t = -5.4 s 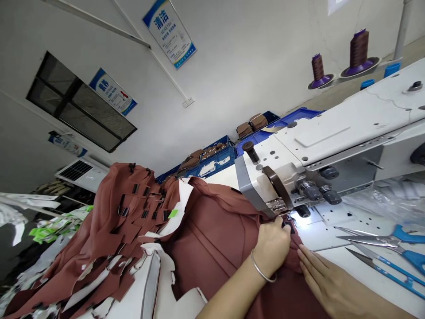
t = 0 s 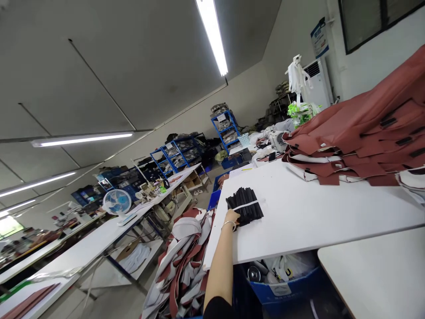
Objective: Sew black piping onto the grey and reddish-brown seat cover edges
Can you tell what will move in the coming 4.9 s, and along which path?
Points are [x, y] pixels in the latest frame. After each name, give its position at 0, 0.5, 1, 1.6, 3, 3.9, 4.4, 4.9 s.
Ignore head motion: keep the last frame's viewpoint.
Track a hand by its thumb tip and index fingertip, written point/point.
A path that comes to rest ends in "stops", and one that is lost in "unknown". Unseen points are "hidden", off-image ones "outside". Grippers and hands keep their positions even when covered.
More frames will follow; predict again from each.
left hand: [242, 209]/[239, 212] [359, 315]/[355, 306] unknown

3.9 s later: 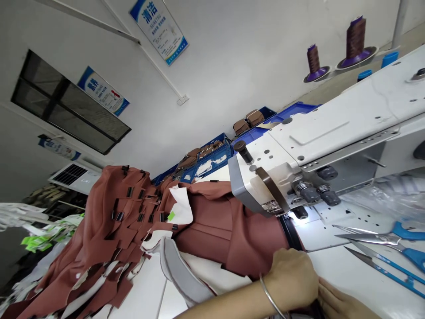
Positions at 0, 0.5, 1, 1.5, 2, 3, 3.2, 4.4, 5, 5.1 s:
reddish-brown and grey seat cover: [222, 241] [216, 222] [215, 216] [225, 241] [227, 250] [226, 249] [227, 249] [218, 261] [214, 251] [215, 249]
long black piping strip: [297, 245] [305, 266] [301, 245] [297, 237] [298, 238] [298, 240] [299, 240] [299, 239] [291, 224] [294, 227]
left hand: [308, 280]/[306, 287] [294, 242]/[295, 248] [289, 237]/[285, 245] [302, 306]/[306, 297] [312, 311]/[309, 287] outside/[312, 304] [313, 317]/[310, 299] unknown

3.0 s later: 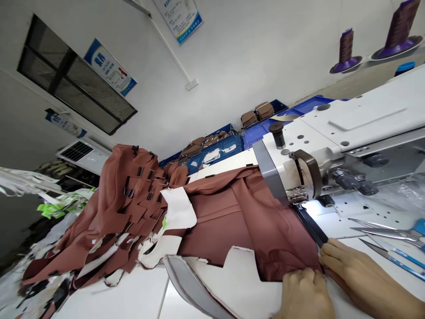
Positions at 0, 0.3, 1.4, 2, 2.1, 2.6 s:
reddish-brown and grey seat cover: [236, 230] [235, 231] [230, 240] [226, 230] stops
long black piping strip: [312, 227] [312, 228] [313, 227] [305, 213] [309, 215] [312, 230]
left hand: [327, 310]/[316, 285] [316, 296]/[313, 281] unknown
right hand: [325, 265]/[328, 274] [325, 261]/[330, 275] [335, 302]/[315, 287] [345, 299]/[331, 295] [348, 300]/[331, 291] [348, 298]/[331, 282]

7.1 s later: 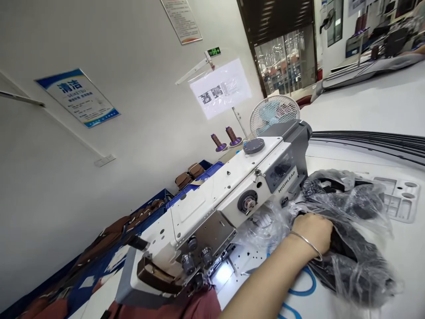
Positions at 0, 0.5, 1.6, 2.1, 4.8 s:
small black clip tab: hidden outside [216, 299] [218, 299] hidden
left hand: [328, 237]/[327, 233] outside [218, 317]/[219, 310] [217, 310]/[218, 315] [339, 184]/[343, 184]

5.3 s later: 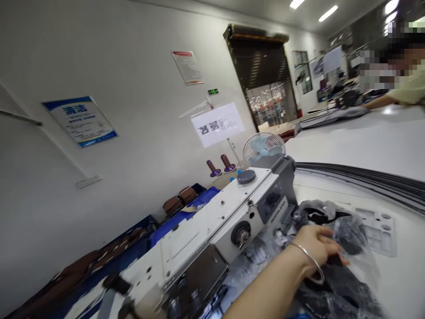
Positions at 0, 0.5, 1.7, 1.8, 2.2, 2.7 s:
left hand: [341, 257]/[337, 237] outside outside outside outside outside

